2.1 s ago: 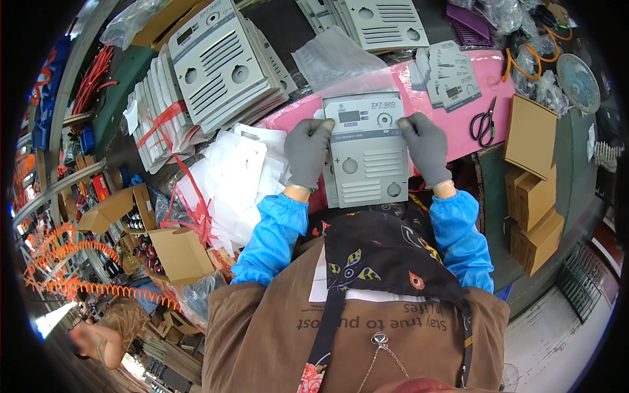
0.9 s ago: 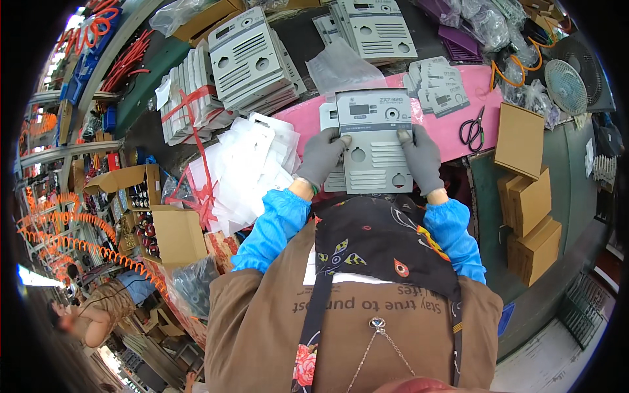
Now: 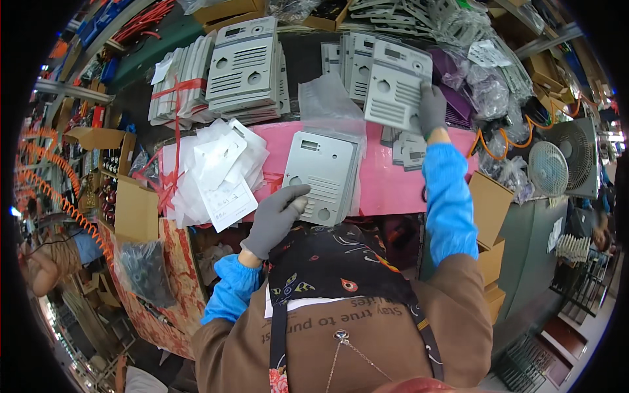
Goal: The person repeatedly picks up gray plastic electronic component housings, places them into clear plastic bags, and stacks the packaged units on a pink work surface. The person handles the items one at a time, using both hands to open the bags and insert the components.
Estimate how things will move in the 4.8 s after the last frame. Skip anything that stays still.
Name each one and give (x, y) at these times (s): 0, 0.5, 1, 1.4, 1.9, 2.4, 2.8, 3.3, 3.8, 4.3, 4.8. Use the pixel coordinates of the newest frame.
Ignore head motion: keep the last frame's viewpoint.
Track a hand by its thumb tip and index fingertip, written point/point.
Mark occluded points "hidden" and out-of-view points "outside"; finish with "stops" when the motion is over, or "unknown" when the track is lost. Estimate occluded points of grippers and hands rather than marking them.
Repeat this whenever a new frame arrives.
gray vented panel: (398, 86) (373, 75) stops
gray printed label: (415, 152) (415, 152) (425, 148) (353, 218) (293, 246) (288, 239) (322, 180) (299, 216) (348, 207) (308, 214) (318, 196)
white backing paper: hidden hidden hidden (361, 202) (328, 228) (323, 222) (321, 177) (313, 209) (234, 160) (226, 152) (226, 152)
left hand: (306, 202)/(308, 190) (295, 205)/(297, 195) (322, 207)/(325, 196) (346, 196)/(346, 187) (331, 208)/(326, 200) (317, 195)/(319, 191) (300, 194)/(304, 193) (318, 161)/(309, 157) (226, 136)/(218, 121) (312, 189)/(307, 195) (313, 177)/(314, 184)
right hand: (424, 83)/(418, 86) (419, 81)/(437, 69) (407, 167)/(415, 162) (378, 196)/(374, 182) (337, 211)/(328, 185) (328, 191)/(321, 176) (367, 154)/(355, 156) (323, 165)/(332, 173) (384, 169)/(388, 168) (340, 206)/(342, 202) (377, 201)/(370, 195)

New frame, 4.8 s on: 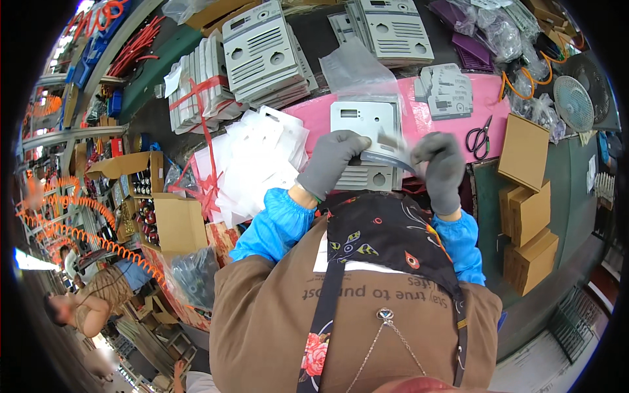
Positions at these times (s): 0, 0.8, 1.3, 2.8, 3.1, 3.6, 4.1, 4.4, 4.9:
gray printed label: (385, 152) (363, 119) stops
left hand: (364, 142)/(365, 150) (333, 123)/(333, 128) (332, 124)/(333, 129) (333, 122)/(331, 129) (333, 124)/(331, 130) (333, 125)/(331, 131) (333, 124)/(332, 130) (333, 123)/(332, 129) (338, 122)/(326, 127)
right hand: (435, 152)/(426, 149) (392, 121)/(398, 124) (392, 122)/(397, 126) stops

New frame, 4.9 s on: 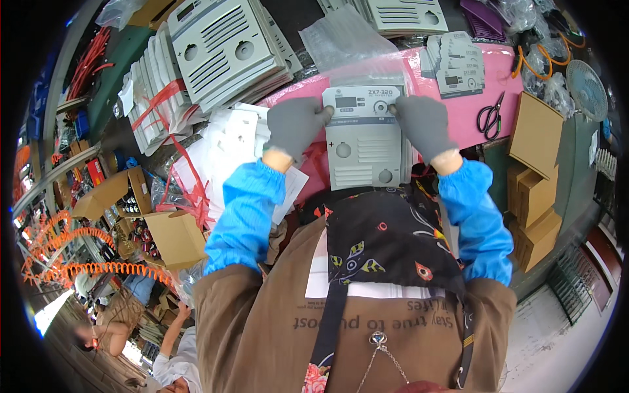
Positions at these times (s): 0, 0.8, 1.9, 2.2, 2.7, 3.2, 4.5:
gray vented panel: (364, 139) (374, 139) outside stops
gray printed label: (362, 104) (371, 96) outside stops
gray printed label: hidden (465, 68) (465, 68) (468, 66) (444, 166) (418, 235) (407, 158)
white backing paper: hidden hidden hidden hidden (417, 139) (400, 198) (373, 120)
left hand: (332, 110)/(318, 116) (341, 118)/(328, 114) (351, 132)/(344, 120) (347, 134)/(333, 122) (422, 155)/(405, 134) (407, 172)/(399, 162) (380, 167)/(368, 156)
right hand: (394, 109)/(400, 109) (395, 134)/(405, 127) (463, 87)/(452, 64) (447, 85)/(436, 70) (429, 140)/(421, 117) (414, 175)/(407, 145) (405, 111)/(408, 109)

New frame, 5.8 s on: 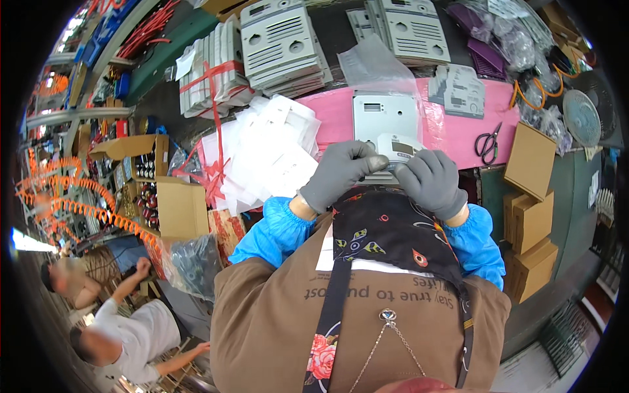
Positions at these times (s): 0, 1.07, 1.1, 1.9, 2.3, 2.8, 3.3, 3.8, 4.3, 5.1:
gray printed label: (396, 153) (400, 109) (400, 101) (386, 112) stops
left hand: (384, 159)/(379, 167) (367, 103)/(367, 106) (364, 103)/(363, 104) (355, 118)/(354, 122) stops
right hand: (406, 177)/(403, 171) (437, 123)/(422, 128) (440, 119)/(425, 124) (414, 118)/(420, 122) stops

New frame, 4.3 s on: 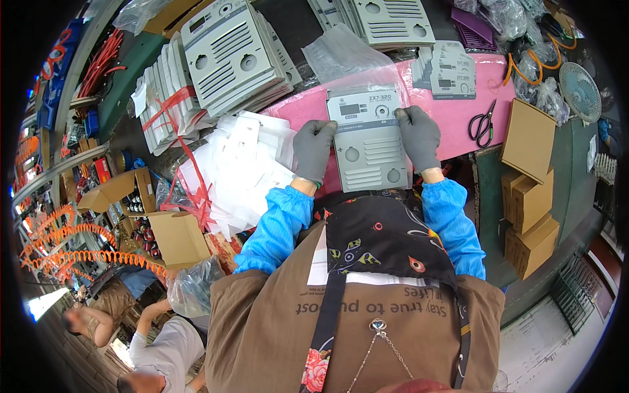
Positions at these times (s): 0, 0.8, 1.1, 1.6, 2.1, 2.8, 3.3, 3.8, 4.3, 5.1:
gray vented panel: (369, 140) (369, 140) (371, 139) (375, 137) (487, 185) (413, 23) (397, 5) (405, 15) stops
gray printed label: (365, 109) (363, 112) (366, 115) (378, 120) (482, 204) outside outside outside stops
gray printed label: (454, 72) (454, 72) (454, 72) (454, 72) (454, 72) (454, 72) (454, 72) (454, 72) (457, 74) (404, 223)
translucent plastic bag: (347, 59) (347, 59) (347, 59) (347, 59) (347, 59) (349, 101) (282, 191) (233, 152) stops
left hand: (332, 125)/(332, 128) (334, 124)/(331, 129) (339, 124)/(325, 129) (366, 136)/(352, 127) (473, 225)/(485, 221) (356, 137)/(333, 124) (253, 179)/(247, 175) (188, 183)/(185, 188) (147, 174)/(121, 183) (412, 178)/(401, 168)
right hand: (399, 111)/(406, 118) (399, 111)/(406, 117) (396, 108)/(405, 108) (400, 127)/(406, 130) (485, 158)/(466, 135) (431, 12)/(421, 4) outside (474, 74)/(473, 62) (446, 96)/(436, 81) (417, 178)/(406, 150)

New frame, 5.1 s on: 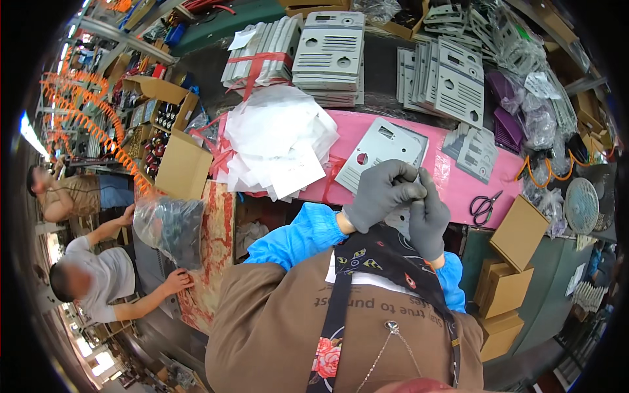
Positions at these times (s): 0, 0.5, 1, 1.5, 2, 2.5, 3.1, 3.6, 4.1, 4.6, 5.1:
gray printed label: (403, 211) (374, 203) (369, 161) (399, 176) (378, 170) (391, 157) (397, 136) stops
white backing paper: (401, 216) (393, 204) (360, 163) (285, 129) stops
left hand: (419, 191)/(413, 182) (398, 173)/(398, 175) (337, 139)/(345, 144) (259, 118)/(247, 112) (370, 180)/(365, 188) (372, 158)/(370, 165) (369, 132)/(364, 136) stops
right hand: (421, 200)/(422, 171) (414, 165)/(405, 154) (396, 146)/(403, 153) (428, 159)/(436, 163) (386, 199)/(386, 193) (444, 189)/(431, 191) (413, 165)/(415, 170) stops

